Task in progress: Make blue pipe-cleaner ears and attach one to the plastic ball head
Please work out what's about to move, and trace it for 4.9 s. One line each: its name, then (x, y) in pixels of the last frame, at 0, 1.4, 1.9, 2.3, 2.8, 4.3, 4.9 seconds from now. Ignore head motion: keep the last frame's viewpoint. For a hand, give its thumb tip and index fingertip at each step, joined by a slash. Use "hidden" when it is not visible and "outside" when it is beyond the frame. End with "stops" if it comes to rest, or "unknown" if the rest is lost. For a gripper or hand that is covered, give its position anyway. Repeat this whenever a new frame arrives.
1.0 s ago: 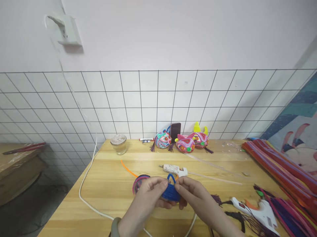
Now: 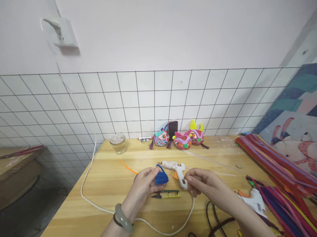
blue pipe-cleaner ear: (161, 176) (148, 169) (152, 167) (152, 166) stops
clear plastic ball wrapped with pipe cleaners: hidden (148, 182) (154, 180) (156, 182) stops
left hand: (160, 169)/(162, 173) (152, 189)/(151, 169) (156, 180)/(156, 169) (152, 172)/(154, 171) (152, 171)/(153, 172) (155, 170)/(156, 171) (155, 170)/(156, 172)
right hand: (186, 177)/(187, 185) (150, 170)/(150, 171) (155, 168)/(152, 170) (155, 168)/(151, 167) (157, 169)/(157, 173) (161, 169)/(158, 172) (160, 169)/(157, 173)

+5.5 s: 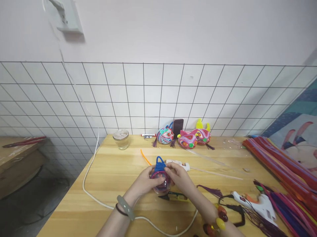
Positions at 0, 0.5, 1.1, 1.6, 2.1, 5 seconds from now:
blue pipe-cleaner ear: (160, 165) (160, 169) (156, 167) (141, 166) (139, 166) hidden
clear plastic ball wrapped with pipe cleaners: (160, 182) (162, 182) (161, 182) (159, 180) hidden (150, 158)
left hand: (166, 179)/(165, 168) (167, 180)/(166, 171) (162, 169)/(164, 174) (148, 167)/(143, 172) unknown
right hand: (165, 168)/(162, 170) (166, 170)/(164, 173) (167, 170)/(165, 172) (185, 175)/(193, 184) (184, 174)/(189, 181) unknown

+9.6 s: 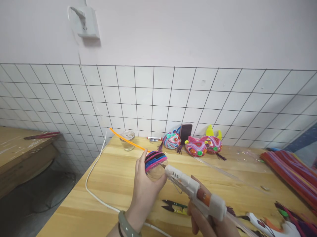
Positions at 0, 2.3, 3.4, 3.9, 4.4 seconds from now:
blue pipe-cleaner ear: hidden (144, 169) (167, 158) (168, 156) (168, 155)
clear plastic ball wrapped with pipe cleaners: (156, 165) (125, 151) (159, 170) (161, 170) (162, 170)
white hot glue gun with orange trigger: (195, 190) (199, 199) stops
left hand: (164, 170)/(146, 150) (133, 153)/(114, 138) (168, 178)/(155, 151) (168, 176)/(164, 155) (169, 177)/(165, 158)
right hand: (194, 206)/(189, 180) (142, 169)/(144, 169) (169, 161)/(166, 160) stops

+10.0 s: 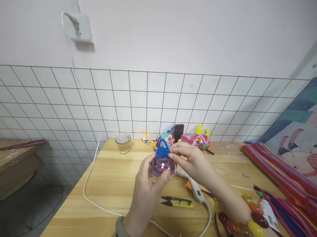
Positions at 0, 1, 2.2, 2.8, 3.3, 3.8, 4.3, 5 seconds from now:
blue pipe-cleaner ear: (162, 150) (160, 149) (156, 147) (154, 147) stops
left hand: (166, 170)/(157, 155) (165, 169)/(157, 155) (161, 165)/(154, 153) (160, 164)/(153, 153) (160, 166)/(149, 148) (159, 166)/(148, 148) (159, 165)/(149, 148) (160, 166)/(151, 149)
right hand: (170, 155)/(165, 159) (169, 153)/(165, 159) (164, 151)/(164, 158) (163, 150)/(161, 156) (163, 150)/(163, 157) (163, 150)/(162, 158) (162, 150)/(161, 157) (162, 150)/(159, 155)

